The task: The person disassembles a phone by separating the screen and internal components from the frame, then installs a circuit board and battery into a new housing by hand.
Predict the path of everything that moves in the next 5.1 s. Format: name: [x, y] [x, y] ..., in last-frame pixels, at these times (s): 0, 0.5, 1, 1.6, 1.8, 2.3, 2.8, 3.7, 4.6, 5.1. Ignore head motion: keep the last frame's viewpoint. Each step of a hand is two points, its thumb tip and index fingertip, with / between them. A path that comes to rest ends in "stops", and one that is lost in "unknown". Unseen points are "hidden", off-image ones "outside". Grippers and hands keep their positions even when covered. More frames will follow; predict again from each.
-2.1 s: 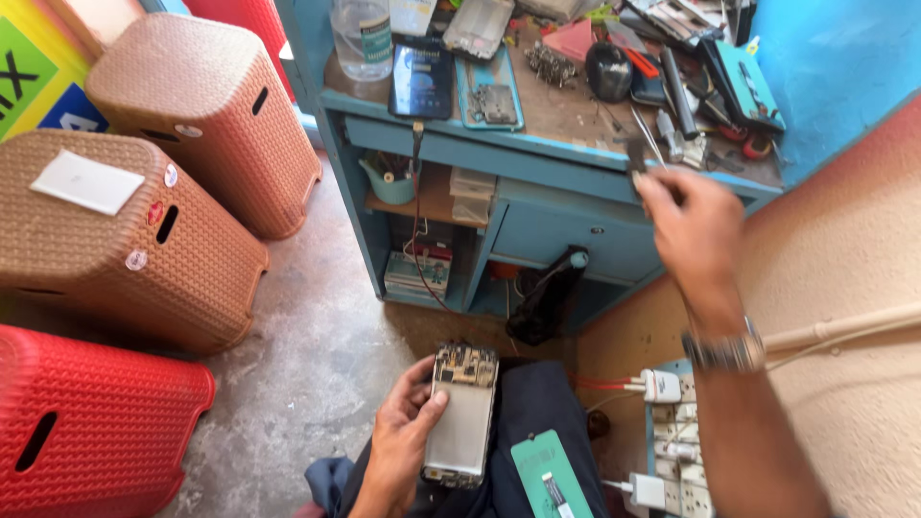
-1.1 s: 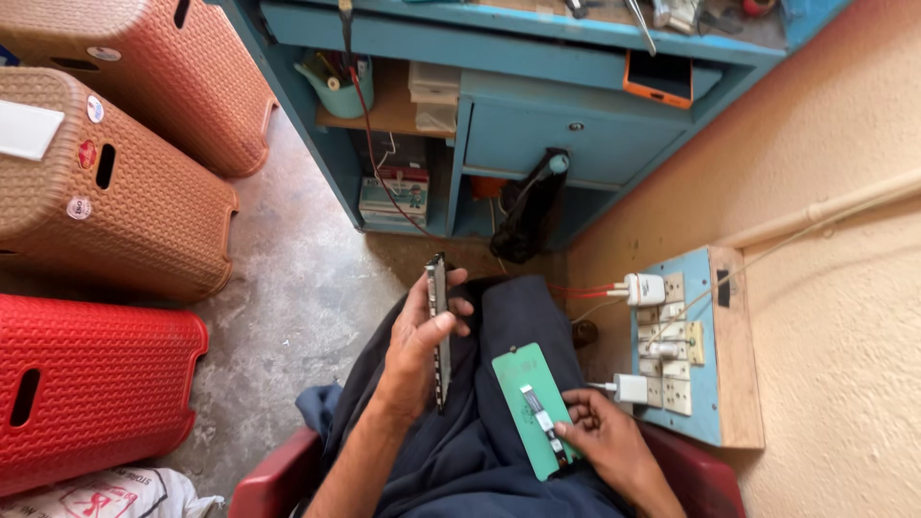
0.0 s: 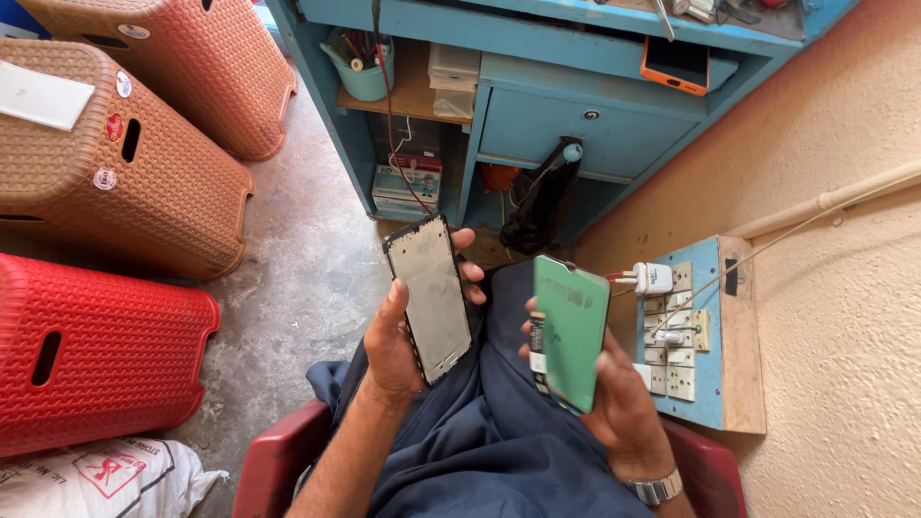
phone frame with circuit board: [430, 299] [424, 300] [410, 300] [411, 301] [419, 306] [430, 313] [439, 317] [436, 318] [462, 318] [470, 314]
green-backed phone screen with flex cable: [570, 332] [609, 310] [594, 307] [589, 310] [601, 307] [646, 302] [668, 303] [679, 309] [527, 307] [526, 298]
left hand: [394, 281]/[457, 235] [379, 282]/[434, 229] [351, 280]/[411, 225] [369, 302]/[419, 229] [395, 317]/[429, 239] [417, 339]/[413, 234] [426, 342]/[425, 239] [424, 343]/[418, 240] [461, 361]/[448, 239] [479, 338]/[456, 234]
right hand: [601, 350]/[559, 300] [624, 350]/[611, 278] [595, 351]/[604, 280] [585, 365]/[602, 287] [594, 362]/[622, 280] [633, 352]/[660, 277] [649, 353]/[683, 276] [661, 371]/[682, 278] [521, 376]/[551, 279] [522, 355]/[548, 272]

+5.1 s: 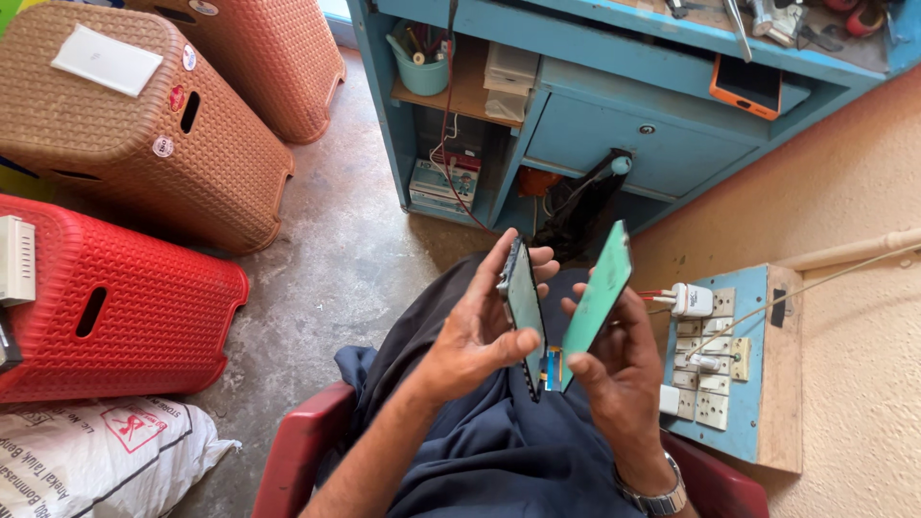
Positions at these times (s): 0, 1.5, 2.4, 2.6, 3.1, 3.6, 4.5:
phone frame with circuit board: [522, 314] [529, 326] [534, 329] [530, 328] [530, 331] [526, 321] [521, 323]
green-backed phone screen with flex cable: [596, 304] [552, 316] [552, 316] [550, 318] [538, 329] [550, 321] [530, 323]
left hand: [534, 339]/[512, 232] [559, 323]/[536, 251] [558, 306]/[531, 259] [555, 304]/[529, 258] [547, 314]/[534, 260] [541, 309]/[528, 239] [542, 345]/[538, 241]
right hand: [570, 361]/[600, 280] [551, 358]/[556, 330] [561, 390]/[553, 368] [558, 391]/[550, 371] [556, 387]/[556, 351] [555, 400]/[565, 343] [528, 408]/[551, 345]

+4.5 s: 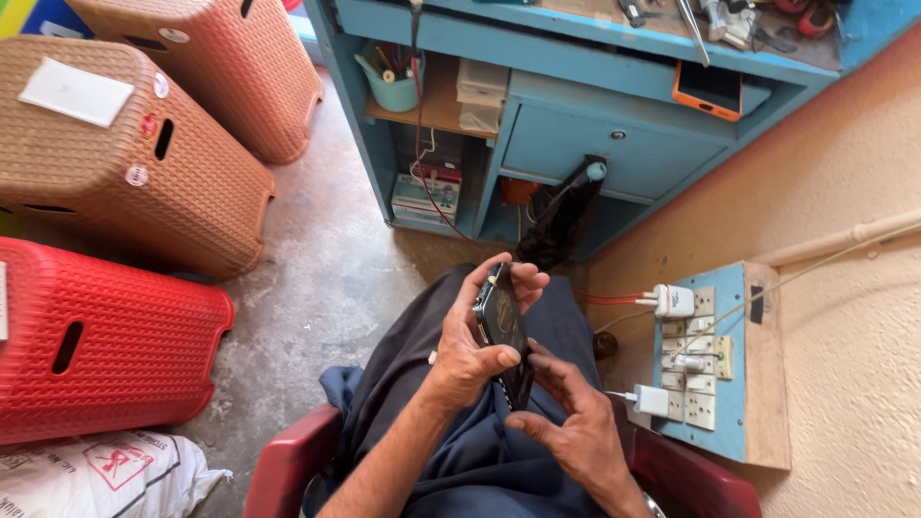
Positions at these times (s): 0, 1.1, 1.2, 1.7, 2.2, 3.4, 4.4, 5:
phone frame with circuit board: [497, 334] [495, 347] [492, 342] [504, 337] [545, 407] [514, 400] [514, 410] [489, 402]
green-backed phone screen with flex cable: [505, 334] [496, 346] [493, 340] [510, 337] hidden [507, 392] [507, 399] hidden
left hand: [512, 357]/[508, 252] [478, 300]/[492, 299] [470, 294]/[486, 291] [486, 335]/[486, 318] [503, 465]/[536, 472] [484, 431]/[493, 416] [480, 438]/[485, 427] [488, 343]/[476, 294]
right hand: [510, 419]/[531, 354] [540, 394]/[539, 366] [541, 393]/[537, 368] [557, 372]/[544, 353] [589, 351]/[567, 326] [566, 365]/[557, 345] [565, 373]/[552, 361] [514, 401]/[499, 404]

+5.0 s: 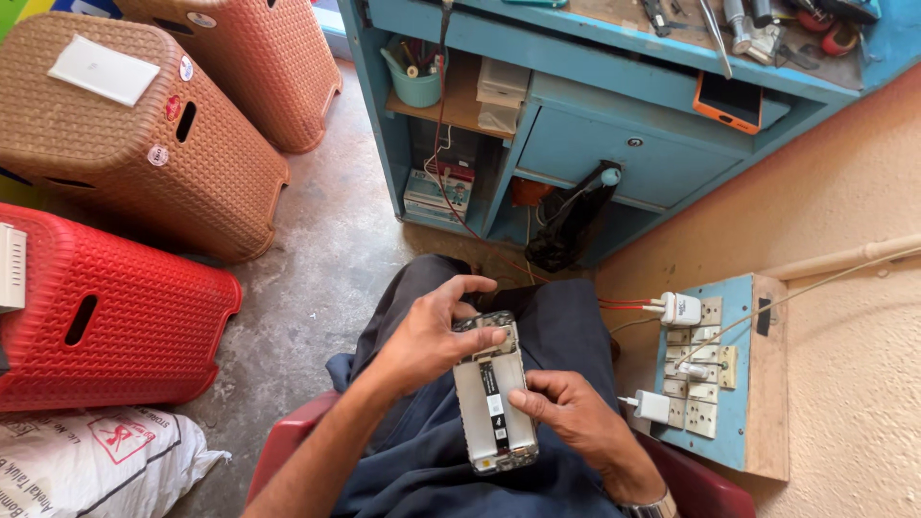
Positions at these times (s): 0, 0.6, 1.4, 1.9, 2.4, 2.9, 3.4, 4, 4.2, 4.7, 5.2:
phone frame with circuit board: [494, 393] [507, 397] hidden hidden [432, 362] [436, 358] [465, 356] [448, 371] [444, 368] [445, 371] [446, 376]
yellow-edged phone battery: hidden hidden hidden hidden outside [806, 0] [715, 119] [524, 362] [501, 372] [451, 380] [444, 384]
left hand: [496, 334]/[487, 286] [499, 347]/[491, 306] unknown
right hand: [518, 394]/[503, 396] [543, 346]/[526, 347] [808, 38]/[801, 35] [743, 25]/[765, 28] outside outside [761, 129]/[748, 121] [541, 354]/[537, 347] [524, 359]/[515, 355] [470, 363]/[465, 358] [459, 373]/[470, 361]

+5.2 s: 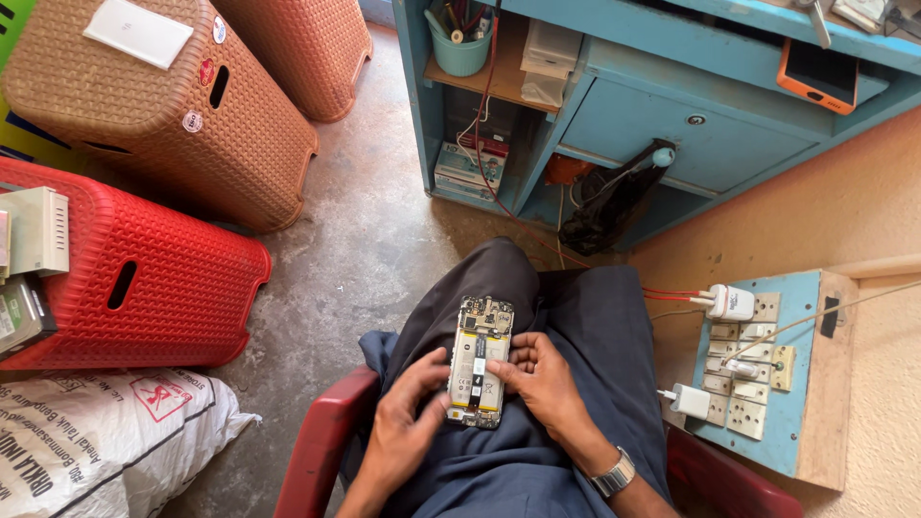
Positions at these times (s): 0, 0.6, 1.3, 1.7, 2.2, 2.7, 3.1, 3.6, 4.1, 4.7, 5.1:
phone frame with circuit board: [479, 363] [484, 374] [488, 380] [492, 382] [491, 382] [493, 386] [489, 387] [492, 386] [489, 384] [491, 381] [496, 378]
yellow-edged phone battery: [478, 371] [481, 390] [485, 398] [489, 401] [490, 398] [493, 403] [490, 403] [492, 402] [490, 401] [491, 399] [496, 394]
left hand: [450, 397]/[450, 373] [469, 361]/[475, 353] [475, 369]/[476, 362] [480, 371]/[482, 364] [481, 361]/[486, 359] [491, 366]/[490, 347] [487, 360]/[491, 345] [486, 359]/[492, 345] [487, 353]/[494, 343] [488, 353]/[495, 343] [494, 344]/[502, 341]
right hand: [493, 360]/[503, 348] [506, 356]/[493, 353] [506, 356]/[493, 355] [509, 354]/[495, 347] [505, 369]/[490, 353] [500, 383]/[489, 359] [491, 391]/[486, 362] [494, 389]/[487, 361] [491, 389]/[486, 362] [492, 385]/[485, 358] [497, 381]/[489, 356]

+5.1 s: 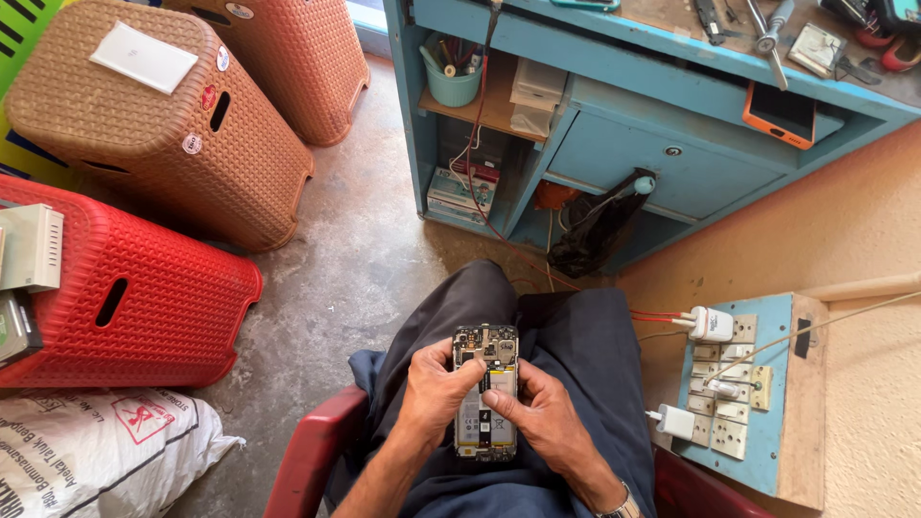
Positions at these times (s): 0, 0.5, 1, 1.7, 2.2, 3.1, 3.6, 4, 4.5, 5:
phone frame with circuit board: [486, 393] [498, 393] [502, 383] [511, 381] [502, 395] [487, 396] [489, 394] [496, 390] stops
green-backed phone screen with flex cable: hidden hidden [503, 362] [511, 374] hidden hidden hidden [491, 390] stops
left hand: [485, 359]/[493, 356] [492, 355]/[502, 354] [504, 378]/[502, 366] [510, 397]/[507, 376] [500, 359]/[498, 364] [453, 329]/[488, 291] [476, 336]/[484, 283] [509, 334]/[482, 285] [524, 340]/[474, 279] [533, 347]/[477, 276]
right hand: [487, 396]/[480, 371] [521, 346]/[502, 348] [528, 370]/[514, 369] [530, 391]/[518, 381] [532, 370]/[513, 362] [502, 377]/[494, 383] [505, 384]/[498, 381] [510, 382]/[496, 362] [515, 384]/[504, 370] [516, 387]/[510, 375]

